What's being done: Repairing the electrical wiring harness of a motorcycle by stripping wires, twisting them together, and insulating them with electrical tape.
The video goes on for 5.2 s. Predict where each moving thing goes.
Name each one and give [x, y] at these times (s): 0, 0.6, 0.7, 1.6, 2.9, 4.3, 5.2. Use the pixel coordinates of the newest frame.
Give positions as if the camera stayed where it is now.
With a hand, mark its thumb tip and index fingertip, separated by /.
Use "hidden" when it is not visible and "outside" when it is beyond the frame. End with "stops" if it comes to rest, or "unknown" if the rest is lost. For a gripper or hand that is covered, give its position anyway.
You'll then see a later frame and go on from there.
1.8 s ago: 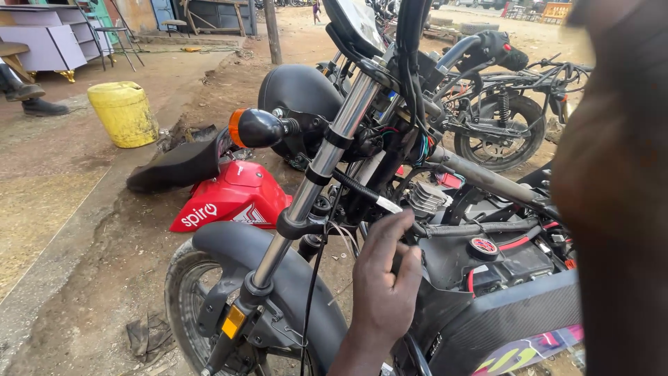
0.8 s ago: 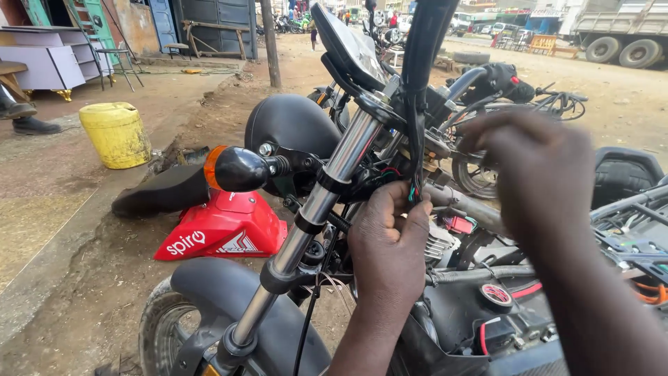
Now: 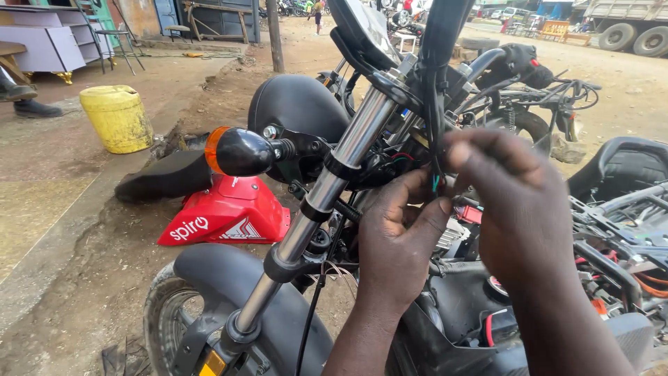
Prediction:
black-sleeved wire bundle: [436, 181] [439, 167] [436, 174] [432, 176] [436, 179] [443, 180] [440, 169]
left hand: [448, 201]/[444, 170] [445, 192]/[445, 174] [442, 191]/[442, 176] [435, 185]/[442, 185] [440, 197]/[442, 181] [443, 195]/[445, 183] [439, 190]/[442, 188]
right hand: [454, 156]/[446, 148] [441, 178]/[455, 162] [450, 181]/[446, 163] [451, 202]/[451, 186] [457, 188]/[451, 183] [455, 188]/[454, 177] [442, 176]/[453, 197]

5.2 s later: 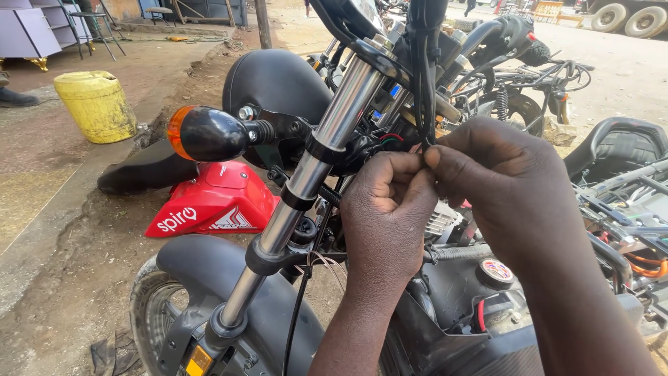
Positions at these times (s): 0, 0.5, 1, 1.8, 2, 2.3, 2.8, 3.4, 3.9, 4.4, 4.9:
black-sleeved wire bundle: [427, 148] [423, 146] [425, 150] [421, 148] [423, 147] [422, 149] [422, 157] [425, 164] [419, 164] [420, 153] [420, 158]
left hand: [426, 170]/[429, 169] [418, 171]/[418, 170] [424, 175]/[424, 168] [411, 173]/[419, 166] [422, 177]/[426, 173] [428, 171]/[426, 166] [417, 172]/[419, 165] [429, 198]/[426, 174] [426, 188]/[419, 176] [431, 177]/[432, 167] [422, 175]/[420, 166]
right hand: [429, 156]/[440, 177] [434, 159]/[435, 169] [426, 163]/[436, 162] [422, 160]/[435, 172] [427, 158]/[437, 166] [426, 159]/[436, 172] [439, 162]/[428, 162] [428, 152]/[445, 169] [424, 155]/[440, 173] [436, 165]/[455, 173] [429, 176]/[428, 161]

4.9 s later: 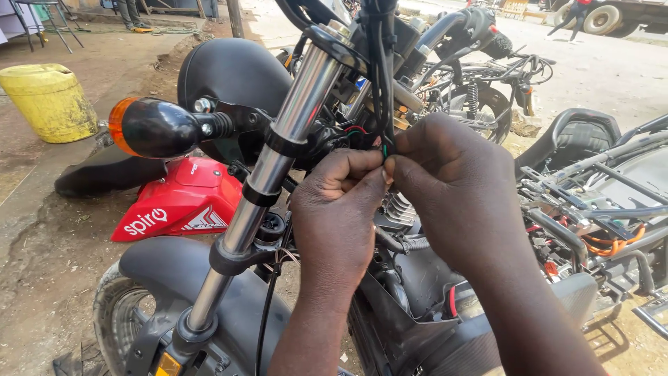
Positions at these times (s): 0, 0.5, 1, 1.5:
right hand: [395, 168]/[394, 153] [402, 164]/[390, 153] [384, 147]/[386, 166] [396, 148]/[407, 171]

